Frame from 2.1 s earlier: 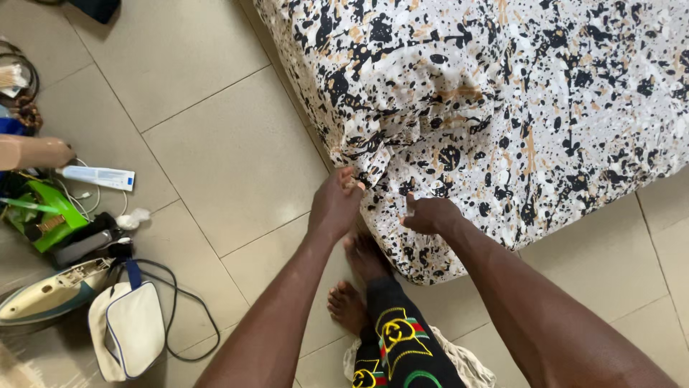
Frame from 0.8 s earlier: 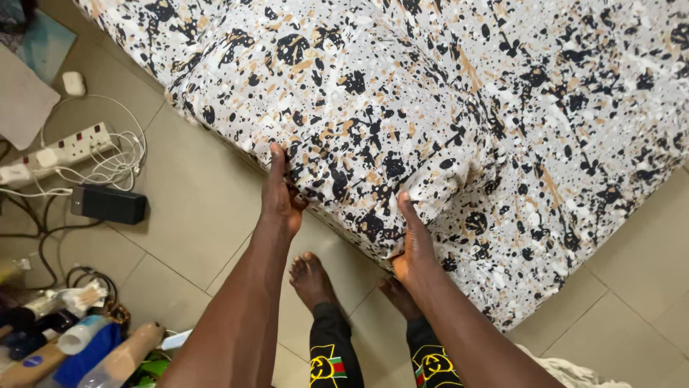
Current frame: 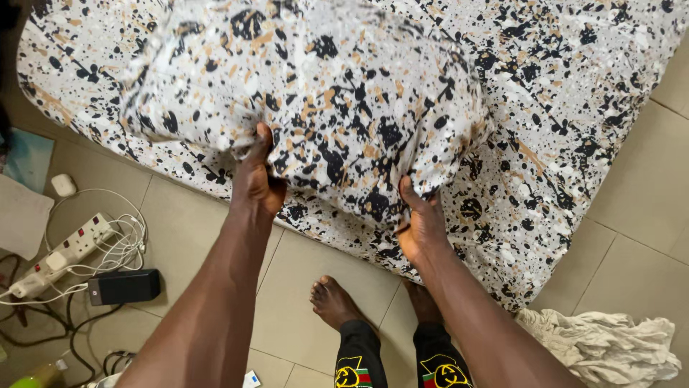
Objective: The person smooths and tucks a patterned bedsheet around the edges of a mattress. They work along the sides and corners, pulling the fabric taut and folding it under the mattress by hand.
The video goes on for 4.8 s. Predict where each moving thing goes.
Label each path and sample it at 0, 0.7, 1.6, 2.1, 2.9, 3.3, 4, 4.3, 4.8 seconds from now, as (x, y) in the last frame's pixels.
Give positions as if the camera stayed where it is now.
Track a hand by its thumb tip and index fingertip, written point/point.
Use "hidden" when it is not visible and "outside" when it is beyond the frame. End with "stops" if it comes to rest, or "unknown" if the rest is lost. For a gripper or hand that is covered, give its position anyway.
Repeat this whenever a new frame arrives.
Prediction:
splatter-patterned pillow: (312, 97) (322, 81) (319, 105) (324, 115) (287, 128) stops
splatter-patterned bedsheet: (517, 129) (517, 129) (517, 129) (517, 129) (517, 129) (347, 205) (366, 231) (365, 227) (367, 220)
left hand: (265, 123)/(272, 128) (296, 140)/(294, 137) (280, 137)/(288, 143) (282, 138)/(285, 150) (343, 239)/(345, 240) (345, 256)/(347, 257) (349, 249)/(357, 244) (352, 248)/(359, 239) (398, 264)/(405, 247)
right hand: (399, 184)/(424, 177) (410, 156)/(427, 153) (361, 201)/(364, 201) (415, 170)/(410, 178) (388, 258)/(383, 256) (384, 266)/(379, 264) (412, 275)/(399, 256) (413, 277)/(399, 256) (423, 275)/(404, 275)

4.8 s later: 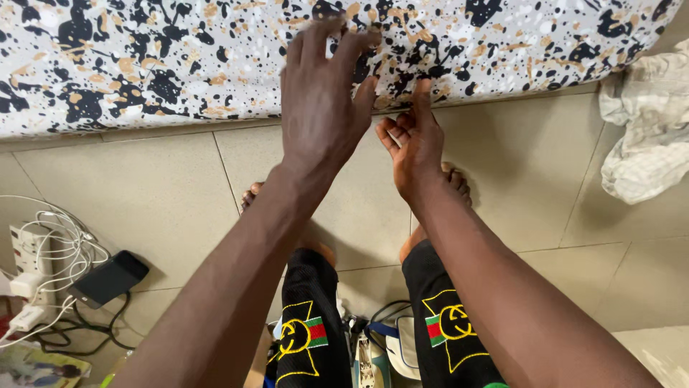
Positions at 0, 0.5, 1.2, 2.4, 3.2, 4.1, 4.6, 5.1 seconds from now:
splatter-patterned bedsheet: (323, 59) (396, 35) (499, 9) outside outside outside hidden hidden
left hand: (367, 90)/(363, 48) (349, 58)/outside (438, 51)/outside (499, 4)/outside outside outside outside outside
right hand: (429, 90)/(406, 110) (499, 74)/(452, 85) (552, 78)/(515, 83) (537, 48)/outside (616, 37)/outside outside outside outside

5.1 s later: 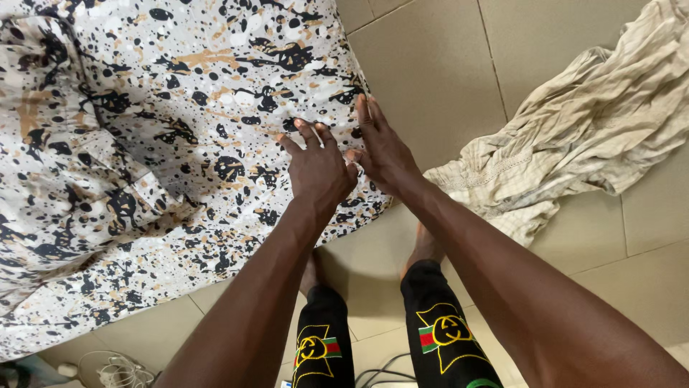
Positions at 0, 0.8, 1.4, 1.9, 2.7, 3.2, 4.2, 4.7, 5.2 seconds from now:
splatter-patterned bedsheet: (221, 135) (231, 136) (212, 144) (213, 148) (194, 111) (189, 100) (171, 80) (181, 95) (184, 93)
left hand: (352, 162)/(318, 127) (367, 161)/(326, 125) (337, 128)/(309, 96) (325, 101)/(299, 46) (312, 54)/outside (298, 14)/outside outside outside (309, 1)/outside
right hand: (348, 156)/(368, 98) (369, 80)/(360, 95) (367, 76)/(360, 101) (362, 56)/(339, 71) (327, 5)/(332, 21) outside/(337, 8) outside outside/(336, 6) outside

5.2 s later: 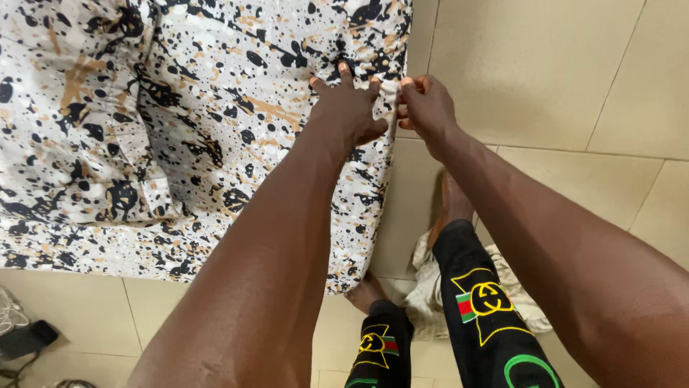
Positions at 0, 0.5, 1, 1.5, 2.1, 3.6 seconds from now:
splatter-patterned bedsheet: (237, 129) (246, 112) (248, 78) (250, 60) (253, 55) outside
left hand: (382, 123)/(373, 78) (379, 55)/outside (396, 49)/outside (405, 27)/outside (408, 24)/outside outside
right hand: (404, 77)/(402, 84) (411, 71)/(409, 85) (408, 49)/(409, 67) (412, 31)/(408, 47) (415, 8)/(415, 23) outside

